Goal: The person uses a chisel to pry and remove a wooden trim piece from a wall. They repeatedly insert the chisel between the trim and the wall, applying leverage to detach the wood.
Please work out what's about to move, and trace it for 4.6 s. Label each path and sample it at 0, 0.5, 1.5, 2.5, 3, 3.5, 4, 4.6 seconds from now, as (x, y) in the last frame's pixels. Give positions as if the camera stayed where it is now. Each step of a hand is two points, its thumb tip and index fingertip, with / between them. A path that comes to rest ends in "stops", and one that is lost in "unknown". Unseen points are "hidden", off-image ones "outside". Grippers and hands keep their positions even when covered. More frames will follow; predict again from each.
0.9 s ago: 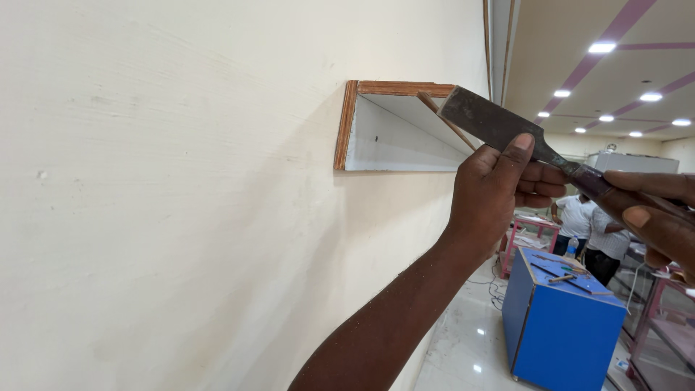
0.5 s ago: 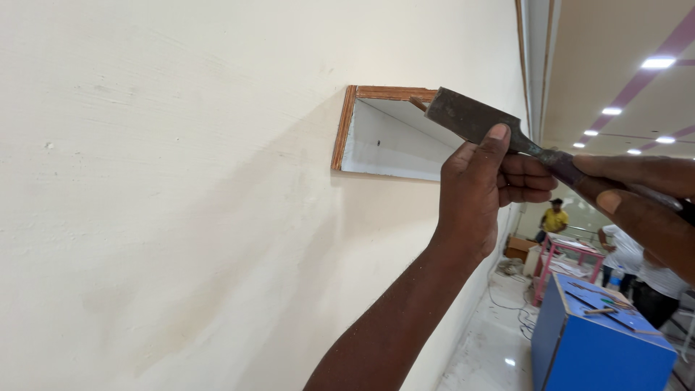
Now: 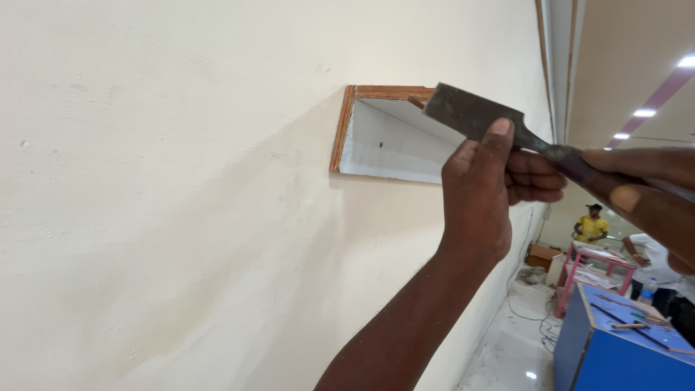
wide steel chisel with dark handle: (536, 146) (533, 145) (499, 144) (509, 120) (487, 124) (490, 123) (467, 124) (458, 125)
left hand: (496, 124)/(522, 154) (488, 124)/(521, 155) (462, 125)/(489, 148) (468, 112)/(507, 134) (447, 113)/(480, 130) (452, 117)/(484, 136) (429, 112)/(462, 128) (421, 111)/(451, 127)
right hand: (610, 200)/(591, 169) (592, 187)/(571, 163) (563, 190)/(547, 164) (564, 152)/(539, 131) (557, 148)/(533, 128) (533, 136)/(509, 115) (520, 140)/(505, 119) (501, 137)/(494, 117)

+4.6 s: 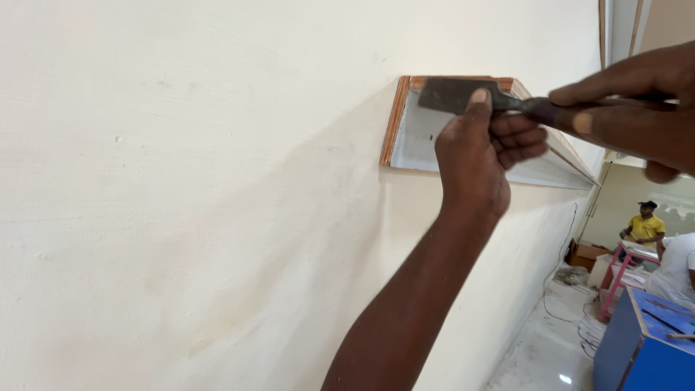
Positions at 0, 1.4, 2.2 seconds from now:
wide steel chisel with dark handle: (517, 104) (508, 93) (529, 105)
left hand: (476, 89)/(509, 106) (467, 79)/(502, 90) (480, 93)/(516, 113)
right hand: (567, 117)/(559, 96) (576, 112)/(559, 97) (536, 145)/(531, 134)

